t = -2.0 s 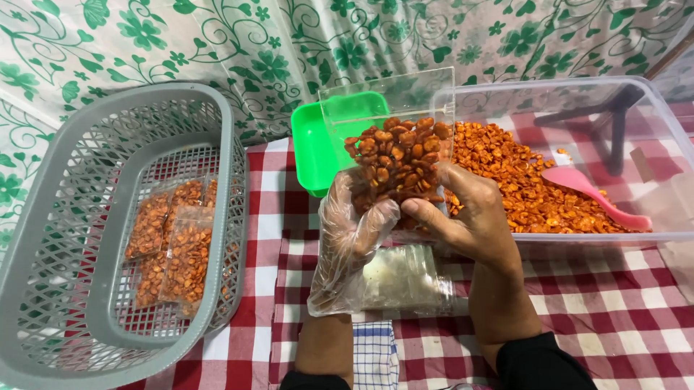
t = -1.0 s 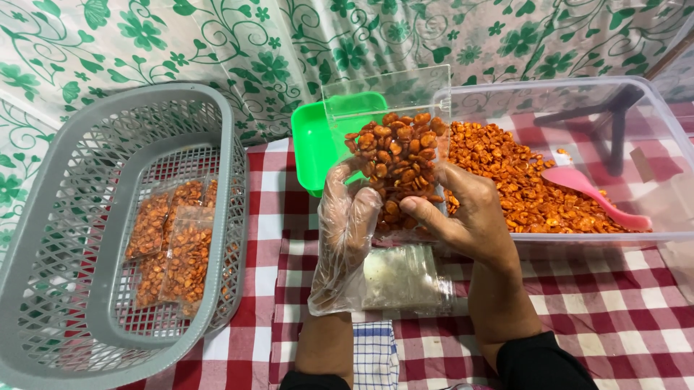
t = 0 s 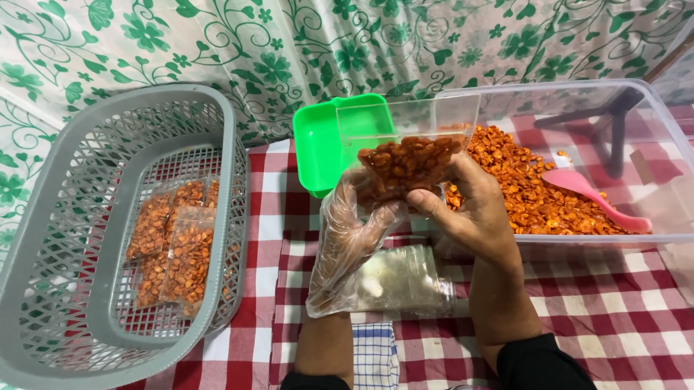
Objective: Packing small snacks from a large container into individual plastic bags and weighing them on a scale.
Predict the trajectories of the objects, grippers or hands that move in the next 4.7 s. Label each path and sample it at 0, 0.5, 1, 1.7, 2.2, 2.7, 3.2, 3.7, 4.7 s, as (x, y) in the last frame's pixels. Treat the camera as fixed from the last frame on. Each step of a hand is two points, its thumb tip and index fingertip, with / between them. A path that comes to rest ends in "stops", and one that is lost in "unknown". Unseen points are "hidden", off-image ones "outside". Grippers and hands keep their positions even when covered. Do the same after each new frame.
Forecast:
filled clear plastic snack bag: (408, 160) (410, 177) (410, 180) (399, 186) (394, 185) (365, 207) (322, 252) (252, 267) (88, 281)
left hand: (405, 201)/(382, 178) (399, 199)/(387, 182) (401, 208)/(392, 180) (394, 209)/(379, 178) (395, 208)/(380, 178) (365, 224)/(343, 195) (308, 279)/(274, 230) (283, 274)/(239, 192) (89, 249)/(96, 221)
right hand: (414, 192)/(423, 173) (417, 198)/(421, 164) (417, 200)/(421, 171) (409, 201)/(409, 180) (407, 203)/(409, 179) (387, 221)/(385, 196) (374, 242)/(376, 229) (350, 226)/(350, 206) (137, 223)/(133, 207)

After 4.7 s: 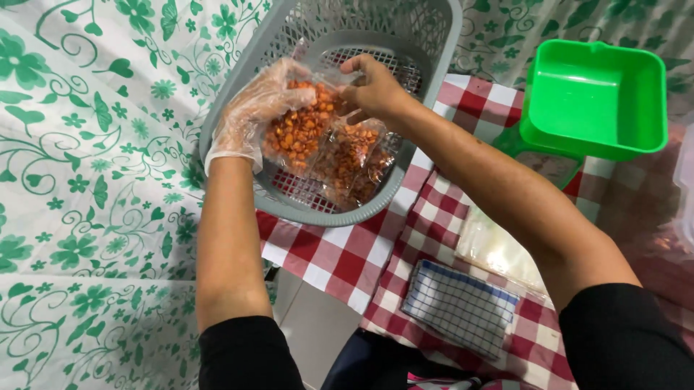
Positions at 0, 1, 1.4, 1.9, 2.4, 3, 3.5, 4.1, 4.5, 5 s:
filled clear plastic snack bag: (301, 122) (305, 145) (387, 138) stops
clear plastic bag: hidden hidden hidden hidden (594, 269) outside outside outside outside outside
left hand: (316, 95)/(309, 76) (313, 108)/(304, 82) (573, 165)/(594, 106) (538, 288)/(594, 237) (580, 304)/(627, 227) outside outside outside outside outside
right hand: (341, 93)/(343, 76) (370, 118)/(356, 97) (554, 247)/(539, 214) (593, 307)/(598, 275) (617, 321)/(612, 286) outside outside outside outside outside

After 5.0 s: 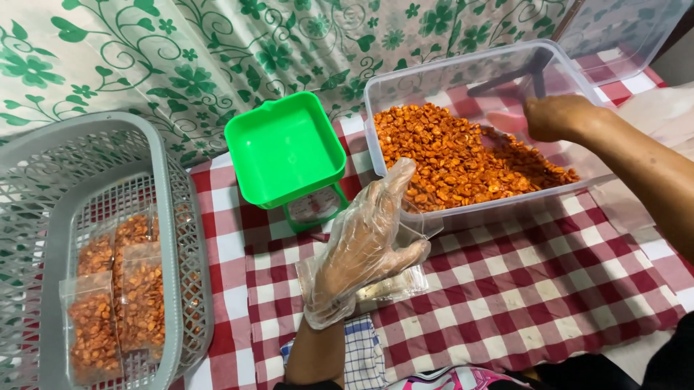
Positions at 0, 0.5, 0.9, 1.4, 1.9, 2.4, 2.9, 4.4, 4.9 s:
pink plastic scoop: (517, 124) (498, 123) (502, 119) (504, 123) (478, 178) (460, 188) (529, 118) (500, 118) (500, 137)
left hand: (419, 240)/(409, 166) (419, 237)/(410, 166) (420, 239)/(409, 164) (419, 236)/(403, 160) (424, 232)/(393, 154) stops
right hand: (543, 127)/(518, 83) (506, 119)/(517, 129) (512, 118)/(514, 123) (543, 130)/(530, 129) (528, 187)/(505, 169) (514, 209)/(522, 204) (548, 109)/(568, 124) (524, 123)/(520, 118) (545, 141)/(530, 132)

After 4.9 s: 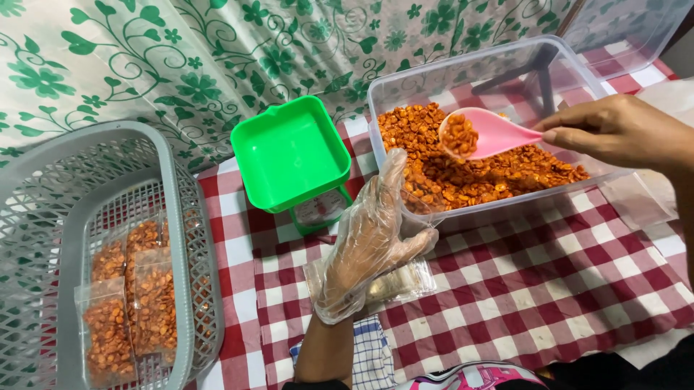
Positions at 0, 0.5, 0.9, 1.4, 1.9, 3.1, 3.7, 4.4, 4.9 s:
pink plastic scoop: (505, 134) (476, 176) (471, 182) (468, 184) (466, 187) (463, 190) (512, 93) (498, 116) (512, 103)
right hand: (551, 138)/(536, 129) (520, 183)/(507, 165) (514, 186)/(530, 188) (522, 192)/(532, 192) (529, 199)/(531, 200) (533, 196)/(519, 200) (551, 78)/(559, 102) (512, 112)/(516, 120) (539, 103)/(534, 103)

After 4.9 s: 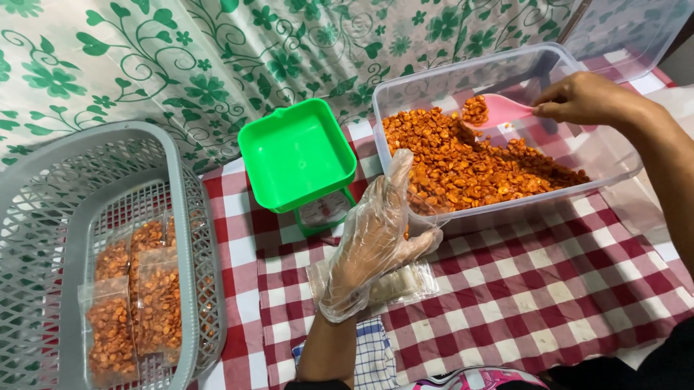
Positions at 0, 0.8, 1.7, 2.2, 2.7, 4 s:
pink plastic scoop: (512, 109) (477, 180) (469, 188) (469, 187) (464, 193) (528, 128)
right hand: (539, 110)/(534, 110) (518, 182)/(503, 167) (502, 187)/(528, 192) (506, 184)/(537, 190) (522, 192)/(525, 200) (554, 114)/(554, 117)

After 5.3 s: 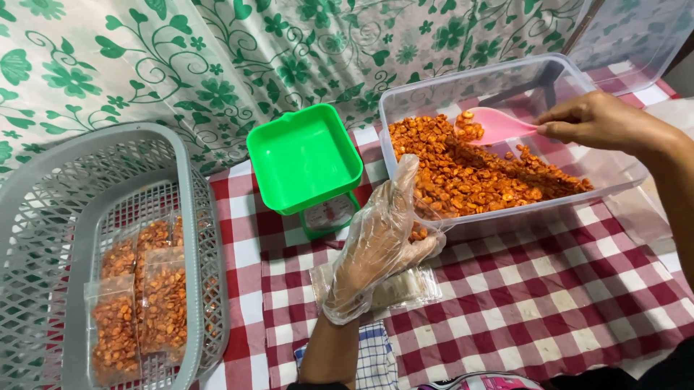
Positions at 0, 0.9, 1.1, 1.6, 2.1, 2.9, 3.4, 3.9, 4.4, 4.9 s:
pink plastic scoop: (511, 127) (481, 184) (479, 185) (471, 190) (525, 108) (507, 136) (513, 124) (518, 132) (485, 179) (479, 182)
right hand: (545, 131)/(536, 124) (517, 186)/(512, 170) (520, 187)/(545, 188) (525, 191)/(526, 187) (561, 99)/(563, 112) (518, 132)/(523, 142) (536, 126)/(530, 124) (563, 137)/(546, 127) (529, 178)/(513, 164) (512, 183)/(543, 191)

